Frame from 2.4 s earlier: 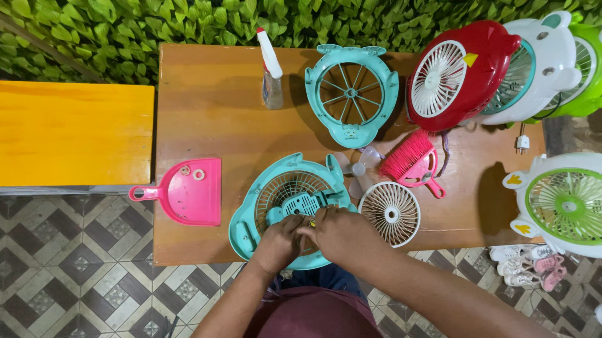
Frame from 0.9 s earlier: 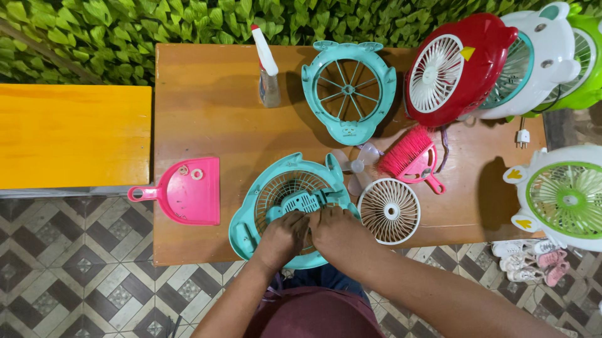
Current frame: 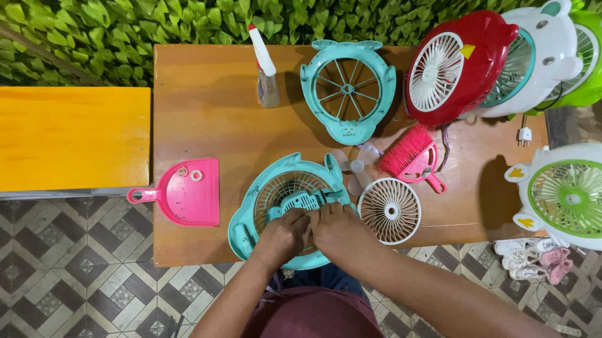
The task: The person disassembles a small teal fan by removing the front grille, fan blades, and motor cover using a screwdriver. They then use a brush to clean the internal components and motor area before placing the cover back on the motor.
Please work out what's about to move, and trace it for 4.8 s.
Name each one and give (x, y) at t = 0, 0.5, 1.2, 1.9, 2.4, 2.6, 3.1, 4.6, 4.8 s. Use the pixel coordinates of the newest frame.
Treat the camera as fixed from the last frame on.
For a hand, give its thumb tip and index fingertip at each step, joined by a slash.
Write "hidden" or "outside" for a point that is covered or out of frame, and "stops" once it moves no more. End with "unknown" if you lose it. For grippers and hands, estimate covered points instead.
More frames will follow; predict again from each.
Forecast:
right hand: (320, 234)/(323, 221) (317, 237)/(318, 224) (311, 235)/(328, 227) (315, 238)/(313, 221) (318, 234)/(322, 224) (319, 240)/(313, 224) (320, 240)/(309, 224) (308, 222)/(318, 216) (310, 228)/(312, 217)

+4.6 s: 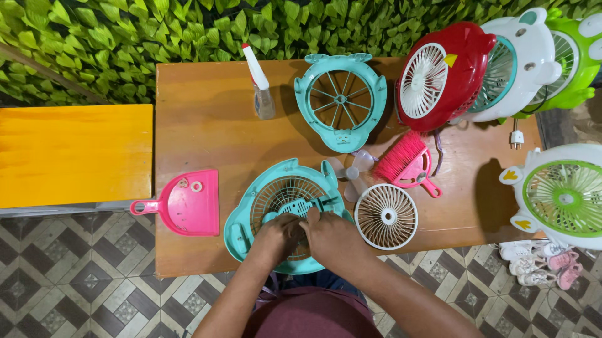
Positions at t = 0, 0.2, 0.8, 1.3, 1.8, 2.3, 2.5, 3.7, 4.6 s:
yellow and black screwdriver: hidden hidden hidden hidden hidden hidden (311, 217) (307, 202) hidden
left hand: (297, 231)/(302, 224) (298, 239)/(302, 226) (295, 230)/(301, 223) (297, 233)/(302, 224) (297, 232)/(302, 225) (299, 233)/(303, 227) (300, 233)/(302, 223) (283, 218)/(289, 196) (298, 222)/(304, 204)
right hand: (304, 230)/(314, 224) (305, 237)/(307, 225) (302, 234)/(311, 223) (300, 232)/(313, 224) (297, 231)/(312, 222) (304, 230)/(306, 214) (302, 223)/(309, 212) (304, 208)/(307, 199) (289, 211)/(309, 208)

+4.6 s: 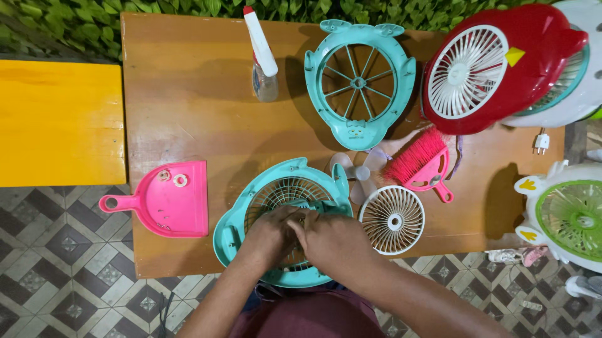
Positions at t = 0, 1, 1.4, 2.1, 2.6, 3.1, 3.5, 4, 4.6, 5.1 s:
teal fan rear housing with grille and motor: (284, 223) (287, 226) (292, 234) (290, 229) stops
left hand: (298, 234)/(306, 216) (285, 224)/(295, 214) (250, 244)/(223, 217) (246, 237)/(228, 216) (298, 222)/(302, 212) (294, 225)/(295, 219) (285, 226)/(289, 218) (290, 224)/(293, 219) (291, 219)/(291, 213) (290, 223)/(294, 219)
right hand: (291, 230)/(315, 226) (312, 242)/(310, 228) (308, 238)/(315, 231) (310, 239)/(310, 232) (310, 230)/(312, 215) (310, 242)/(312, 230) (299, 241)/(299, 225) (296, 237)/(306, 229) (293, 238)/(310, 226) (305, 238)/(309, 224)

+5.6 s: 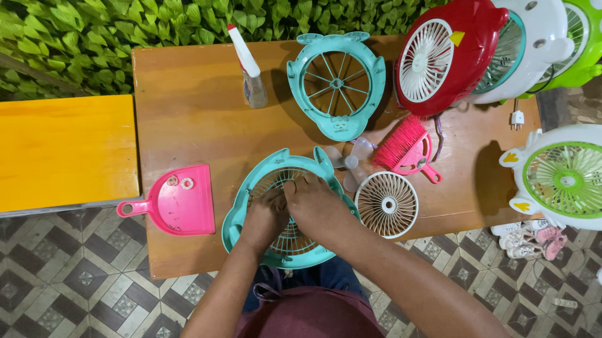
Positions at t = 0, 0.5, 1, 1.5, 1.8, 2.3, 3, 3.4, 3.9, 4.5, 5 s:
yellow and black screwdriver: hidden hidden hidden hidden hidden hidden (310, 197) (303, 192) (297, 193) (358, 188) (360, 200)
left hand: (286, 203)/(289, 197) (289, 202)/(291, 197) (292, 201)/(292, 198) (287, 200)/(291, 197) (290, 206)/(291, 200) (289, 206)/(291, 200) (292, 201)/(289, 197) (291, 204)/(292, 190) (289, 204)/(286, 194) (265, 230)/(248, 206) (251, 220)/(248, 188)
right hand: (297, 205)/(294, 193) (298, 210)/(305, 198) (291, 197)/(305, 192) (296, 203)/(300, 192) (291, 206)/(298, 194) (296, 206)/(297, 191) (298, 196)/(301, 189) (298, 198)/(301, 189) (292, 194)/(303, 188) (351, 181)/(350, 188) (353, 196)/(356, 196)

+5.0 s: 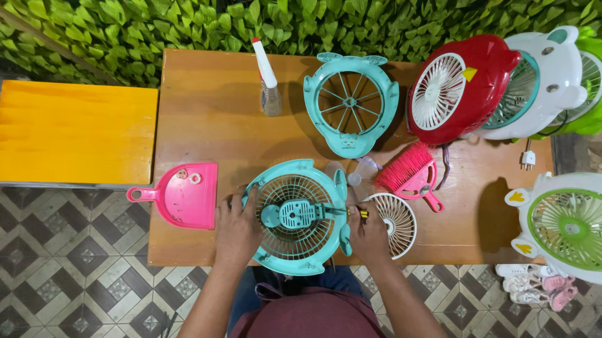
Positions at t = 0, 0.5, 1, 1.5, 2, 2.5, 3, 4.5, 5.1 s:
yellow and black screwdriver: (359, 213) (357, 222) (345, 224) (329, 224) hidden hidden hidden hidden hidden
left hand: (251, 219)/(252, 187) (250, 229)/(251, 201) (250, 229)/(250, 201) (250, 230)/(250, 202) (250, 230)/(249, 199) (247, 223)/(246, 193) (247, 221)/(245, 193) (315, 212)/(318, 205) (314, 210)/(316, 204)
right hand: (352, 209)/(356, 209) (348, 220)/(352, 216) (335, 223)/(343, 218) (322, 227)/(338, 223) (319, 214)/(330, 212) (322, 216)/(333, 212) (330, 221)/(328, 213) (323, 210)/(331, 205) (321, 211)/(326, 202)

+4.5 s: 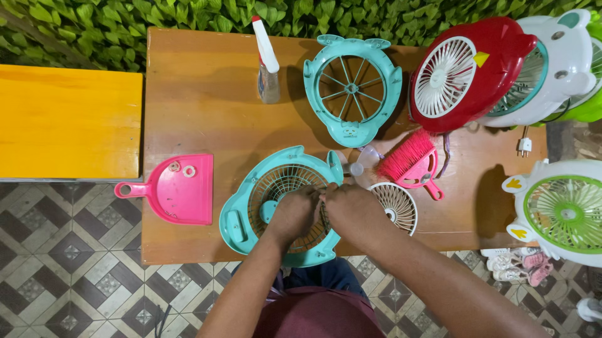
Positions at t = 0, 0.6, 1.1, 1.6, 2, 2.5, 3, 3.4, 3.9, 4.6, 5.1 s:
right hand: (328, 204)/(336, 198) (327, 205)/(331, 195) (317, 204)/(335, 197) (321, 201)/(331, 194) (325, 202)/(335, 195) (343, 190)/(343, 176) (329, 199)/(331, 188) (330, 196)/(332, 186) (330, 198)/(325, 183) (326, 196)/(332, 187) (324, 193)/(336, 185)

